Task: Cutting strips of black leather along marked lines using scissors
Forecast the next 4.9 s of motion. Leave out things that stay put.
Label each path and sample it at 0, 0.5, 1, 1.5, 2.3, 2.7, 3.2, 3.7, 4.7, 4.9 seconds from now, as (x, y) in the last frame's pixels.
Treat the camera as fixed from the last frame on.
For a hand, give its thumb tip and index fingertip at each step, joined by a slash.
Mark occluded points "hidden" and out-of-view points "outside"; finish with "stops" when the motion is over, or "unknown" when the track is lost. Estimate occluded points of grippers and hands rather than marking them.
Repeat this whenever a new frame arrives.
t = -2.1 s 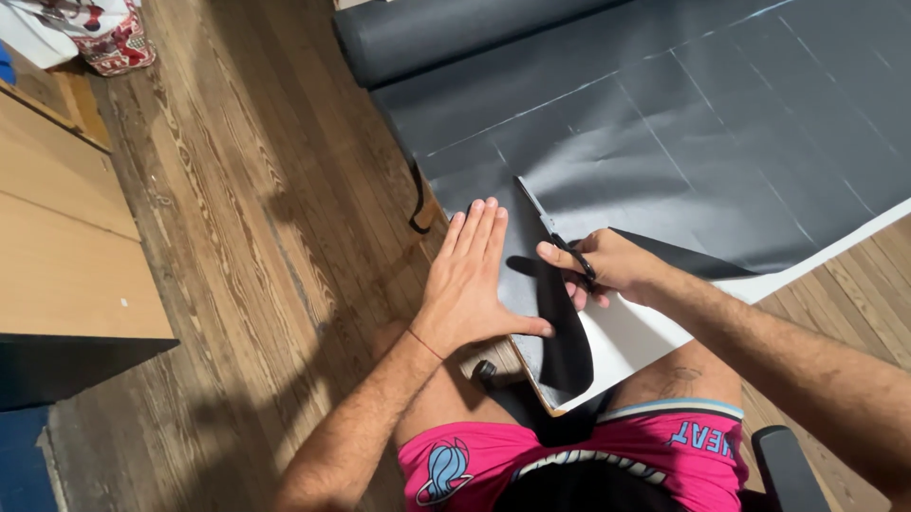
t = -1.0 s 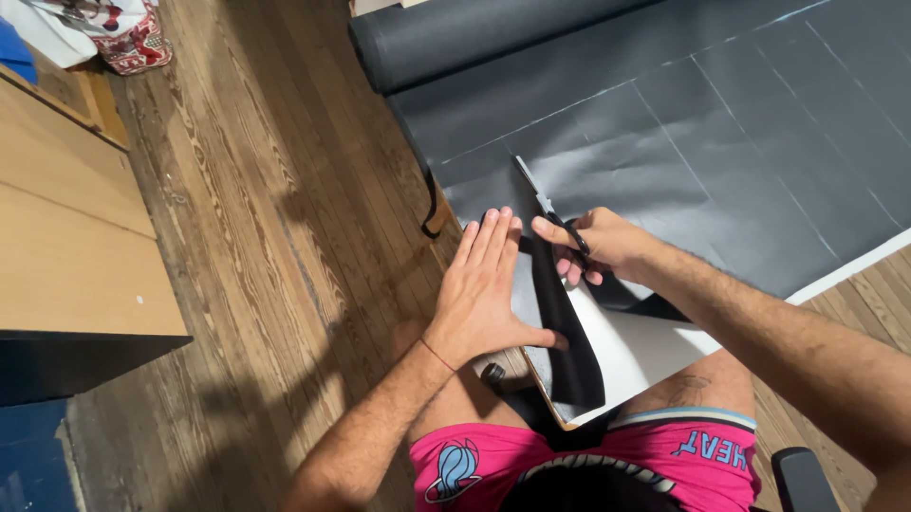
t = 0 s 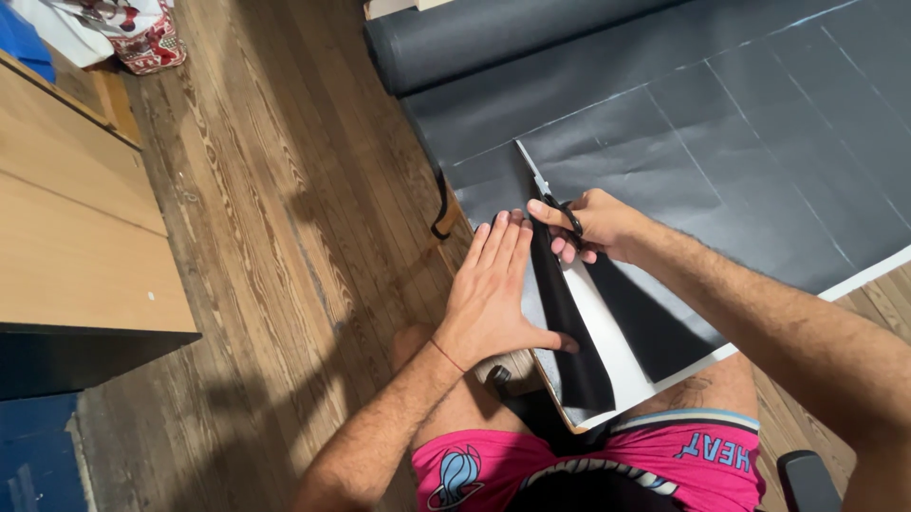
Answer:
black-handled scissors: (548, 198) (726, 313) (797, 421) (771, 409) (763, 387) (768, 388) (763, 386) (757, 386) (748, 367) (744, 359)
left hand: (576, 353)/(528, 223) (575, 362)/(535, 235) (706, 400)/(697, 375) (703, 379)/(707, 378) (728, 364)/(722, 347) (732, 366)/(723, 346) (735, 369)/(727, 347) (742, 369)/(731, 350) (738, 363)/(725, 349) (734, 360)/(722, 348)
right hand: (527, 208)/(554, 233) (718, 361)/(693, 349) (811, 493)/(768, 455) (801, 446)/(765, 471) (770, 418)/(754, 442) (773, 419)/(759, 442) (767, 422)/(760, 442) (759, 419)/(756, 443) (742, 393)/(746, 422) (736, 383)/(742, 413)

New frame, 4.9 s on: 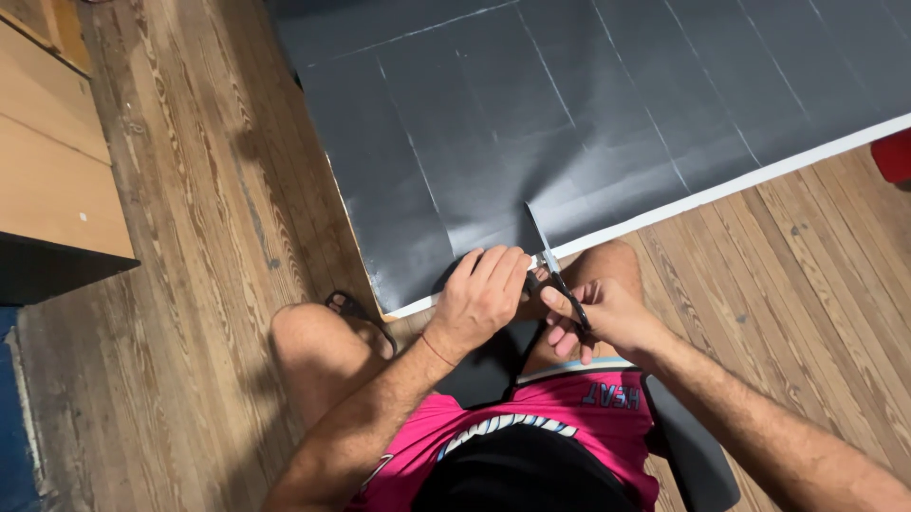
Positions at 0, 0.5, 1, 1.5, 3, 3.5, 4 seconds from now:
black-handled scissors: (555, 274) (545, 254) (536, 229) (531, 217) (507, 160) (493, 134) (480, 103)
left hand: (527, 267)/(524, 258) (526, 269)/(522, 259) (523, 270)/(517, 266) (518, 271)/(524, 260) (533, 296)/(508, 295) stops
right hand: (540, 295)/(551, 328) (527, 275)/(543, 306) (517, 244)/(533, 278) (512, 233)/(529, 266) (486, 168)/(507, 204) (469, 139)/(491, 178) (457, 105)/(479, 145)

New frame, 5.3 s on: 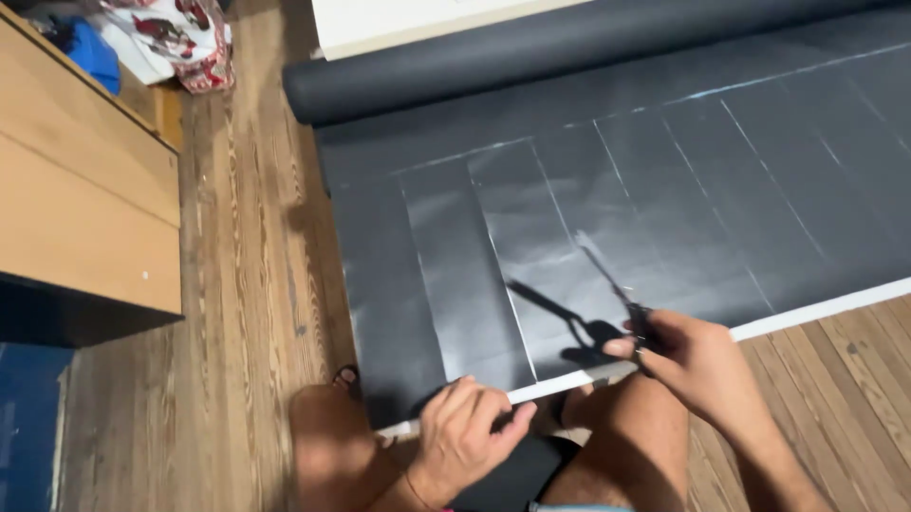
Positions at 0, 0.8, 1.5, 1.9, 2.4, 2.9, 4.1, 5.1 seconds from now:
black-handled scissors: (631, 306) (738, 421) (668, 421) (658, 406) (641, 382) (631, 370) (633, 376) (629, 360)
left hand: (533, 402)/(501, 416) (567, 406)/(537, 363) (593, 364)/(596, 347) (584, 366)/(591, 348) (584, 375)/(594, 351) (584, 379)/(596, 351) (582, 375)/(592, 348) (580, 371)/(592, 350)
right hand: (629, 352)/(634, 344) (696, 464)/(698, 434) (662, 435)/(632, 445) (641, 421)/(645, 458) (627, 397)/(631, 422) (619, 390)/(623, 415) (616, 398)/(627, 427) (617, 368)/(628, 416)

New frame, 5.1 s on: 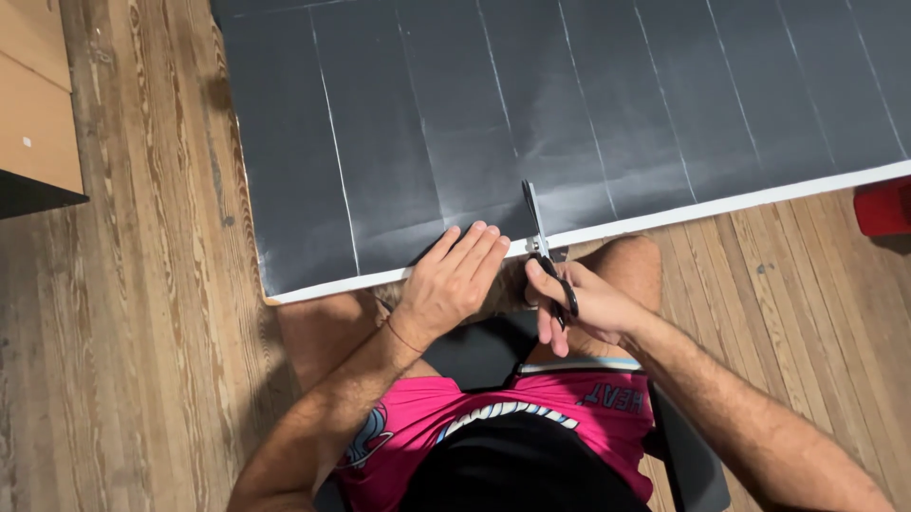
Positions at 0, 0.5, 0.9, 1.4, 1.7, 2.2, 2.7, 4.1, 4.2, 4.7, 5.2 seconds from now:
black-handled scissors: (545, 256) (541, 246) (541, 232) (536, 214) (530, 194) (524, 163) (515, 130) (495, 30) (495, 29) (493, 23) (501, 24)
left hand: (491, 261)/(507, 241) (493, 263)/(506, 241) (497, 259)/(504, 245) (499, 256)/(489, 260) (500, 255)/(487, 262) (498, 251)/(485, 261) (496, 251)/(484, 260) (493, 245)/(483, 268) stops
right hand: (531, 262)/(537, 311) (514, 249)/(537, 316) (521, 237)/(540, 286) (510, 216)/(534, 272) (504, 196)/(530, 252) (492, 164)/(518, 226) (486, 131)/(512, 188) (464, 28)/(493, 76) (462, 27)/(492, 69) (460, 18)/(494, 56) (468, 10)/(496, 60)

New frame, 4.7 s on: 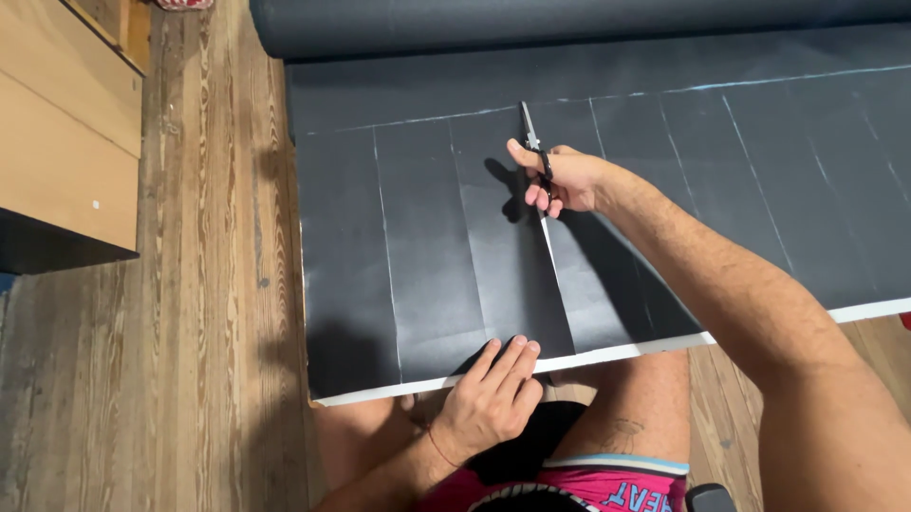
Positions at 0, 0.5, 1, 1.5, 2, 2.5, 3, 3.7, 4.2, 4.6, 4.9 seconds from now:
black-handled scissors: (535, 148) (543, 152) (689, 355) (705, 433) (683, 406) (674, 387) (672, 384) (669, 382) (665, 384) (665, 384) (662, 377)
left hand: (531, 378)/(523, 392) (532, 378)/(526, 393) (581, 397)/(563, 393) (623, 378)/(625, 359) (614, 367)/(621, 348) (624, 374)/(625, 353) (611, 376)/(613, 356) stops
right hand: (505, 143)/(534, 174) (513, 140)/(536, 180) (655, 406)/(669, 397) (704, 455)/(675, 464) (681, 422)/(671, 447) (665, 405)/(664, 432) (658, 408)/(665, 435) (653, 409)/(666, 436) (651, 411)/(657, 437) (650, 407)/(659, 434) (647, 397)/(653, 427)

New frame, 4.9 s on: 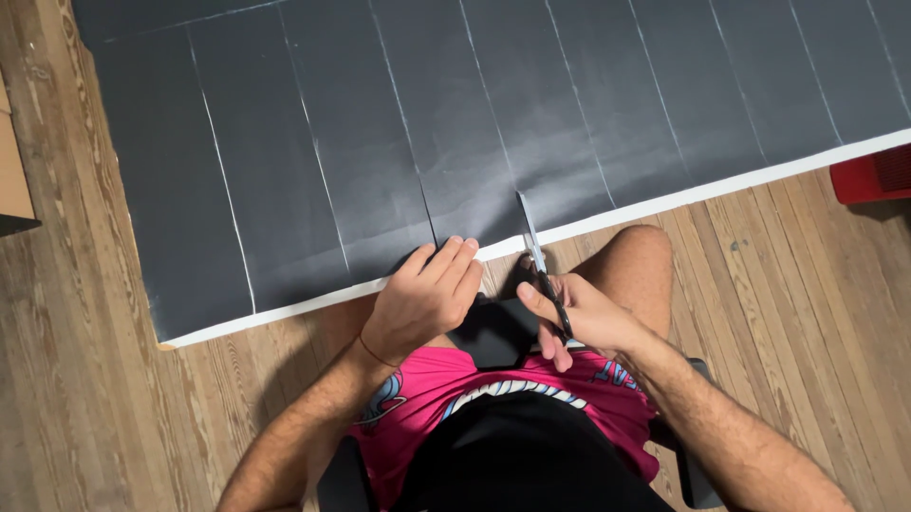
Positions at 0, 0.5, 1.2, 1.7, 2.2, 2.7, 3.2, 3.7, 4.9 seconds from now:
black-handled scissors: (542, 270) (537, 259) (534, 235) (527, 204) (522, 177) (509, 147) (497, 107) (486, 67) outside
left hand: (473, 275)/(476, 259) (473, 277)/(476, 261) (475, 280)/(476, 263) (474, 279)/(476, 263) (475, 278)/(475, 265) (472, 273)/(471, 263) (466, 261)/(469, 263) stops
right hand: (525, 292)/(537, 320) (516, 278)/(533, 321) (512, 247)/(543, 300) (505, 209)/(536, 260) (494, 184)/(527, 237) (484, 153)/(516, 205) (466, 111)/(510, 180) (455, 68)/(496, 138) outside/(468, 51)

